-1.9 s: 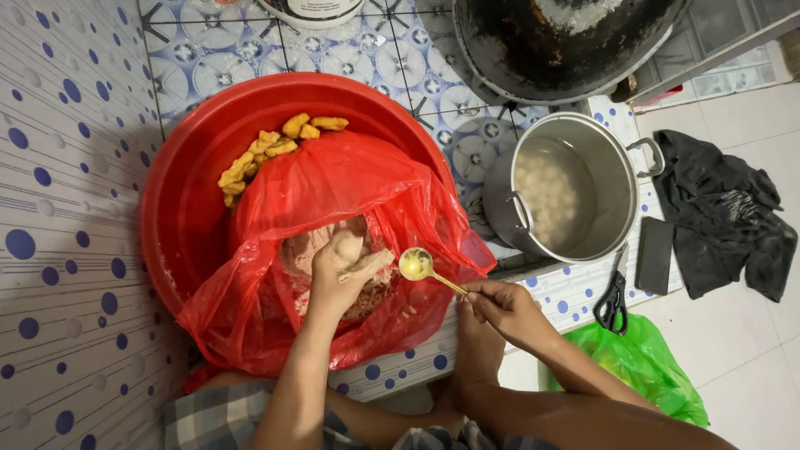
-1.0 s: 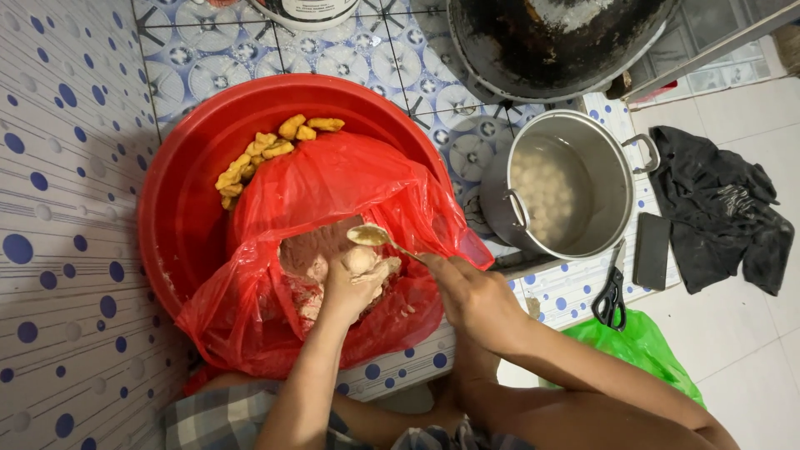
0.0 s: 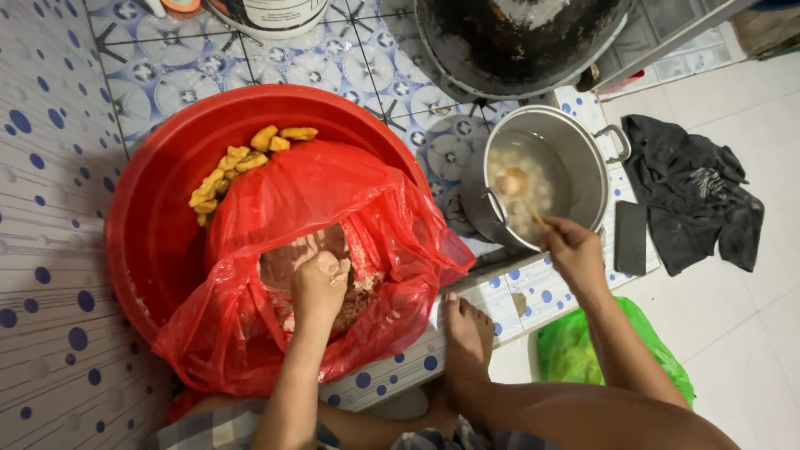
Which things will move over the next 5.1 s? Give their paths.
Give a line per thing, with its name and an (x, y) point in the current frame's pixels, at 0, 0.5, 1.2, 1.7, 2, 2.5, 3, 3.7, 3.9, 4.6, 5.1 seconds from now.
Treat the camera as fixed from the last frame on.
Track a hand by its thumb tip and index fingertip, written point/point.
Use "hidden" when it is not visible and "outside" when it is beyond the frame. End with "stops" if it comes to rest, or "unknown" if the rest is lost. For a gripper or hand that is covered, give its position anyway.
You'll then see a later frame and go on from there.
gold metal spoon: (524, 200) (542, 209) (393, 298) (383, 283) (364, 285) (379, 281) (411, 254) (411, 253) (411, 253) (411, 255) (375, 254)
left hand: (343, 264)/(336, 277) (343, 267)/(330, 279) (373, 277)/(364, 252) (360, 256)/(367, 258) (292, 237)/(312, 251) (322, 242)/(341, 251) (364, 273)/(354, 279) (363, 277)/(358, 267) (369, 270)/(348, 285) (373, 273)/(360, 260) (371, 270)/(365, 260)
right hand: (546, 232)/(542, 224) (564, 235)/(555, 228) (421, 302)/(410, 301) (422, 295)/(407, 287) (424, 296)/(399, 283) (420, 292)/(400, 278) (455, 279)/(440, 270) (455, 279)/(440, 270) (454, 278)/(439, 269) (455, 278)/(441, 270) (426, 282)/(411, 268)

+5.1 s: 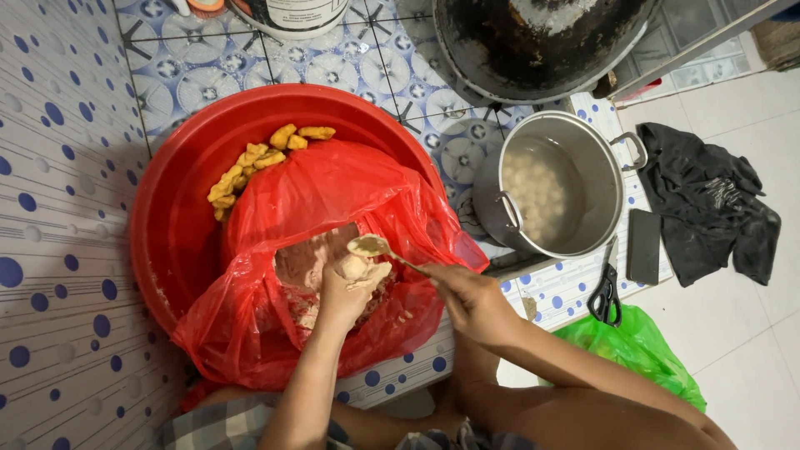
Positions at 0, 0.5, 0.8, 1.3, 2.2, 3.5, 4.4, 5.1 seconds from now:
gold metal spoon: (389, 254) (389, 273) (457, 234) (540, 214) (553, 204) (566, 208) (552, 204) (447, 273)
pale meatball: (354, 266) (363, 270) (432, 223) hidden hidden hidden hidden hidden
left hand: (383, 270)/(377, 259) (369, 275)/(359, 278) (364, 270)/(363, 276) (363, 267)/(357, 275) (350, 272)/(337, 240) (346, 293)/(329, 284) (327, 279)/(305, 228) (327, 254)/(306, 247)
right hand: (439, 283)/(424, 268) (427, 292)/(413, 287) (492, 260)/(481, 255) (563, 231)/(556, 227) (579, 231)/(570, 225) (588, 236)/(581, 229) (581, 238)/(572, 227) (489, 293)/(477, 284)

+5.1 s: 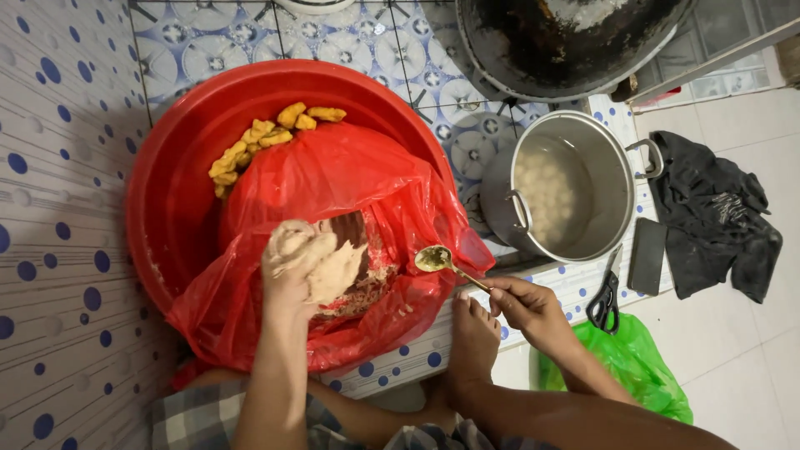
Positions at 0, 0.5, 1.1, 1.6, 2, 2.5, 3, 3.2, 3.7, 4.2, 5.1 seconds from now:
gold metal spoon: (452, 267) (450, 270) (450, 271) (451, 273) (453, 272) (454, 274) (454, 274) (453, 275) (449, 249) (393, 243) (516, 215)
pale meatball: hidden hidden hidden (334, 247) (344, 246) (332, 246) (341, 241) (335, 246) (348, 241) (348, 251) (497, 197)
left hand: (332, 238)/(310, 230) (339, 243)/(351, 251) (358, 259)/(348, 248) (369, 251)/(357, 247) (350, 236)/(335, 245) (367, 246)/(352, 247) (375, 248)/(366, 226) (374, 247)/(357, 247) (378, 248)/(371, 231) (385, 260)/(372, 245) (364, 246)/(357, 255)
right hand: (494, 292)/(483, 282) (494, 297)/(481, 287) (494, 297)/(481, 289) (494, 298)/(481, 288) (496, 298)/(482, 288) (498, 300)/(484, 289) (497, 300)/(483, 291) (497, 301)/(482, 291) (495, 277)/(481, 266) (449, 277)/(430, 257) (550, 244)/(542, 240)

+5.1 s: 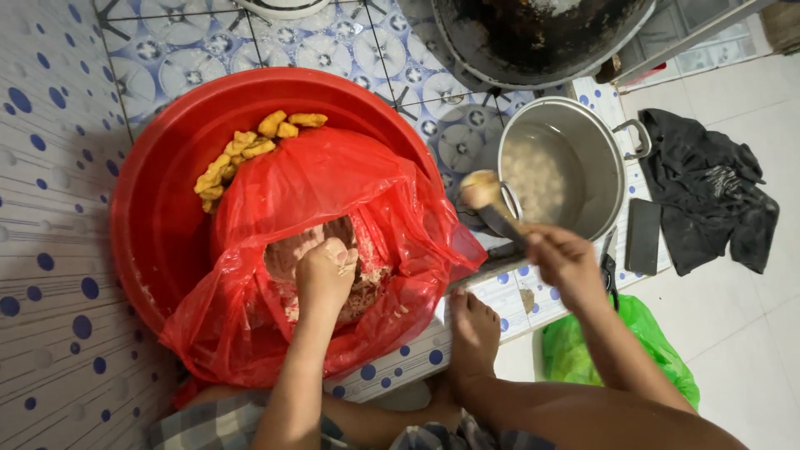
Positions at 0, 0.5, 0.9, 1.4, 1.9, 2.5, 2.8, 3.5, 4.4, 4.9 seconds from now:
gold metal spoon: (496, 209) (559, 200) (435, 234) (381, 270) (374, 270) (380, 290) (404, 279) (418, 263) stops
pale meatball: hidden hidden hidden hidden hidden hidden hidden (331, 244) (348, 252) (350, 250)
left hand: (350, 252)/(343, 261) (356, 251)/(344, 262) (369, 246)/(346, 250) (349, 245)/(336, 236) (350, 229)/(364, 254) (369, 238)/(354, 235) (390, 253)/(388, 249) (364, 239)/(346, 247) (380, 261)/(365, 255) (369, 241)/(370, 246)
right hand: (532, 235)/(524, 231) (576, 229)/(571, 220) (481, 261)/(468, 249) (427, 288)/(412, 283) (436, 285)/(415, 276) (425, 298)/(409, 300) (433, 283)/(419, 282) (465, 286)/(448, 275) (467, 289)/(450, 281) (466, 290)/(450, 283)

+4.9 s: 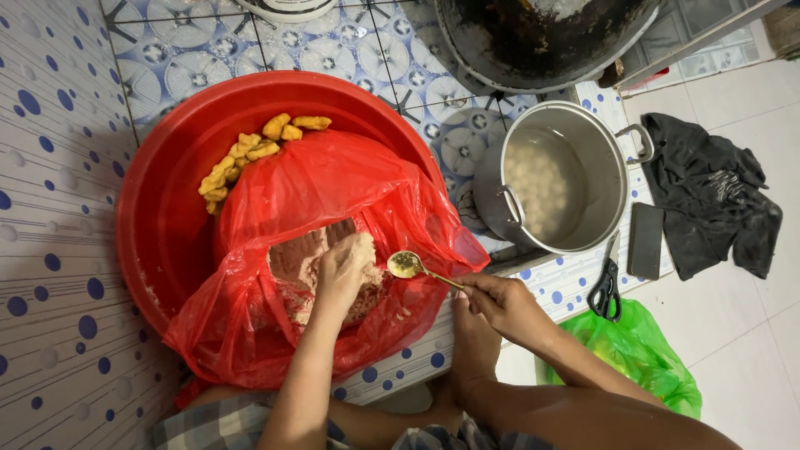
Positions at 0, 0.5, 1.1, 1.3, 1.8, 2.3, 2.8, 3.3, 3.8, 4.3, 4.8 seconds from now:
gold metal spoon: (425, 271) (422, 272) (426, 259) (417, 243) (388, 247) (386, 266) (542, 198) (570, 193) (581, 196) (581, 197) (526, 218)
pale meatball: (355, 251) (350, 254) (356, 253) (358, 255) (353, 255) (360, 263) (520, 179) hidden hidden hidden hidden
left hand: (374, 243)/(375, 248) (377, 257)/(368, 260) (391, 253)/(374, 240) (392, 261)/(373, 246) (388, 259)/(376, 260) (361, 260)/(359, 260) (348, 251)/(342, 258) (333, 279)/(324, 256) (324, 280)/(324, 270) (341, 277)/(323, 241) (334, 257)/(323, 233)
right hand: (471, 293)/(454, 285) (468, 294)/(453, 286) (471, 286)/(455, 274) (466, 275)/(450, 262) (442, 279)/(423, 262) (438, 280)/(423, 276) (567, 230)/(559, 221) (588, 224)/(582, 214) (599, 229)/(591, 219) (600, 232)/(594, 220) (558, 250)/(550, 240)

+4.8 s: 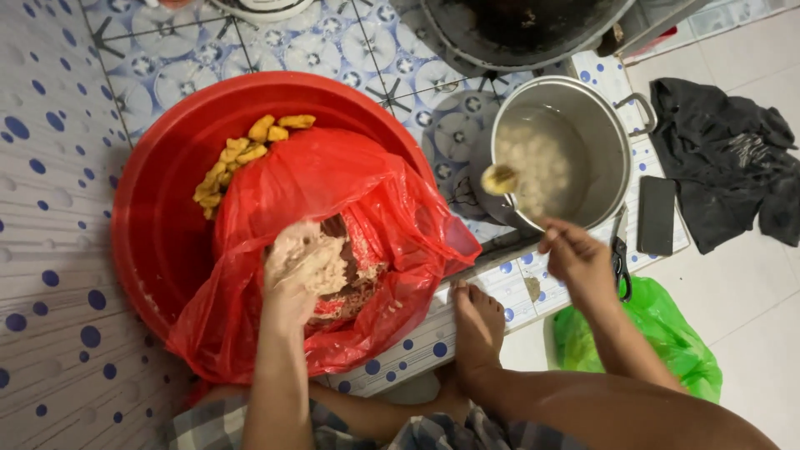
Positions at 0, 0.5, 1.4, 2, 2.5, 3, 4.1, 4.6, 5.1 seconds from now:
gold metal spoon: (515, 201) (431, 276) hidden hidden (429, 278) (428, 277) (353, 243) (388, 262) (550, 184)
pale meatball: hidden hidden (314, 251) (312, 246) (313, 247) (313, 254) (321, 254) (363, 259) (529, 170)
left hand: (319, 252)/(308, 228) (318, 245)/(307, 229) (355, 250)/(342, 241) (346, 253)/(335, 249) (357, 248)/(336, 253) (352, 253)/(335, 250) (363, 253)/(348, 255) (348, 256)/(342, 261) (342, 259)/(327, 257)
right hand: (549, 233)/(540, 223) (476, 297)/(461, 289) unknown

